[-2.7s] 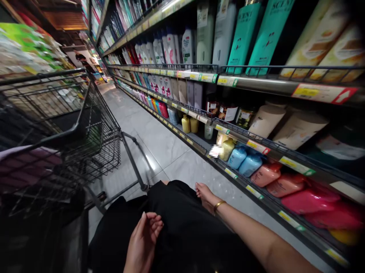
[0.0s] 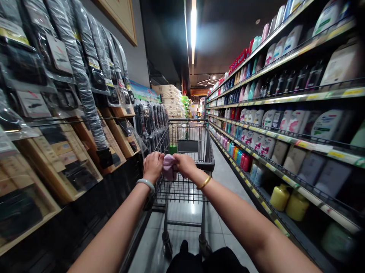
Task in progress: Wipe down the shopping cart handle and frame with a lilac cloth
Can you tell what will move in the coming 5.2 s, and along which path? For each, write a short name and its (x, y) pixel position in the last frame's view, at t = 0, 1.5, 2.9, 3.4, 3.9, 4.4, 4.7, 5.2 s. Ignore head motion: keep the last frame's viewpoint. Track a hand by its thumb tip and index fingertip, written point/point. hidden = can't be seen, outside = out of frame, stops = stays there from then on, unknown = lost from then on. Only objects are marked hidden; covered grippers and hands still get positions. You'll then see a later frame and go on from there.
lilac cloth: (169, 166) (231, 188) (241, 188) (227, 188) (213, 192) (212, 186) (216, 180) (192, 176)
black wire shopping cart: (184, 155) (210, 166) (211, 170) (212, 169) (212, 168) (212, 169) (212, 169) (213, 166)
left hand: (166, 156)/(163, 158) (227, 187)/(225, 174) (229, 183)/(222, 176) (230, 183)/(222, 177) (226, 182)/(219, 180) (223, 183)/(214, 182) (221, 180)/(210, 181) (219, 179)/(208, 178)
right hand: (175, 162)/(173, 163) (258, 196)/(252, 188) (250, 192)/(253, 185) (235, 194)/(237, 187) (228, 197)/(228, 192) (230, 195)/(228, 189) (232, 192)/(231, 187) (222, 191)/(224, 185)

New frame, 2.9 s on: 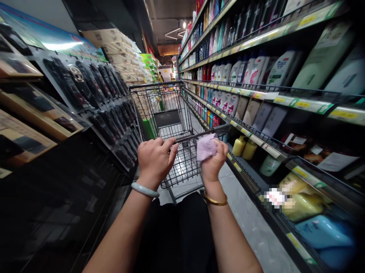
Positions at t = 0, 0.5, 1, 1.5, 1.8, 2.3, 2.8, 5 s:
lilac cloth: (206, 147) (194, 150) (180, 157) (180, 153) (187, 150) (172, 152) (174, 152) (203, 149)
left hand: (178, 145)/(174, 140) (178, 145)/(174, 141) (174, 145)/(171, 144) (171, 146)/(167, 147) (169, 144)/(163, 147) (167, 143)/(161, 144) (166, 145)/(161, 143) unknown
right hand: (201, 148)/(204, 142) (187, 153)/(188, 146) (180, 158)/(180, 153) (181, 155)/(179, 151) (184, 152)/(183, 148) (176, 154)/(177, 148) (174, 157)/(173, 151) (195, 154)/(195, 150)

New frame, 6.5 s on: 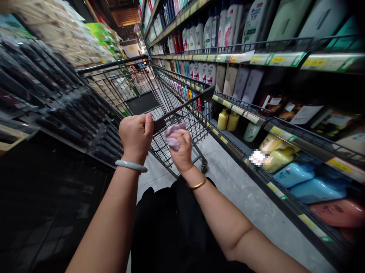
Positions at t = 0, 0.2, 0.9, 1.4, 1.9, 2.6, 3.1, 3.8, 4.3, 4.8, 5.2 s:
lilac cloth: (174, 136) (180, 135) (173, 138) (174, 138) (155, 151) (172, 137) (161, 136) (169, 133) (175, 127) (194, 120) (190, 128)
black wire shopping cart: (154, 115) (153, 115) (153, 115) (152, 116) (151, 117) (151, 115) (150, 116) (150, 117) (145, 118) stops
left hand: (151, 114)/(145, 130) (146, 114)/(141, 131) (139, 117)/(133, 134) (131, 118)/(127, 136) (123, 121)/(120, 139) (150, 119)/(149, 126) (147, 120)/(147, 128) (140, 122)/(140, 132) (140, 124)/(140, 134) (133, 127)/(135, 137) (132, 128)/(134, 139)
right hand: (171, 141)/(170, 136) (176, 141)/(174, 136) (167, 145)/(165, 140) (171, 145)/(168, 140) (160, 155)/(153, 150) (171, 141)/(168, 137) (164, 138)/(161, 134) (172, 135)/(169, 130) (175, 131)/(173, 125) (189, 123)/(192, 115) (188, 130)/(188, 124)

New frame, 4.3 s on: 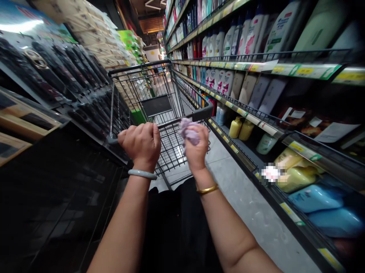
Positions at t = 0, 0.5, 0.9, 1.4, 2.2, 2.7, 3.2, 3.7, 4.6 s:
lilac cloth: (189, 131) (208, 126) (204, 134) (191, 139) (195, 143) (201, 139) (198, 141) (196, 144) (165, 159)
left hand: (157, 125)/(156, 134) (150, 128)/(151, 137) (149, 129)/(149, 138) (154, 126)/(153, 137) (171, 122)/(171, 127) (152, 126)/(149, 136) (156, 122)/(153, 136) (155, 122)/(155, 135) (156, 121)/(157, 134)
right hand: (188, 135)/(187, 129) (202, 129)/(207, 121) (200, 136)/(202, 130) (191, 143)/(189, 138) (199, 143)/(199, 138) (202, 142)/(204, 137) unknown

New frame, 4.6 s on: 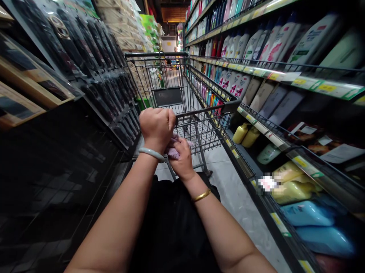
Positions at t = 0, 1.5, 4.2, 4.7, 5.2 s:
lilac cloth: (173, 148) (179, 115) hidden hidden hidden
black wire shopping cart: (178, 111) (180, 110) (190, 97) (188, 98) (195, 100)
left hand: (173, 109)/(170, 123) (174, 112)/(170, 124) (200, 98)/(195, 106) (197, 103)/(188, 109) (211, 107)/(200, 111)
right hand: (175, 148)/(172, 143) (183, 119)/(183, 113) unknown

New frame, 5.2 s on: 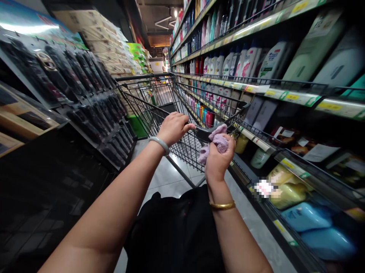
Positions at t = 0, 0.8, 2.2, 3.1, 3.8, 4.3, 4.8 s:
lilac cloth: hidden (221, 140) (243, 138) (244, 137) (253, 148) (247, 142) (252, 150)
black wire shopping cart: (180, 118) (179, 117) (163, 128) (165, 127) (170, 129) stops
left hand: (195, 123)/(186, 127) (199, 125)/(188, 128) (237, 121)/(218, 127) (229, 123)/(211, 128) (234, 122)/(213, 126) (232, 122)/(214, 127) (230, 121)/(213, 127)

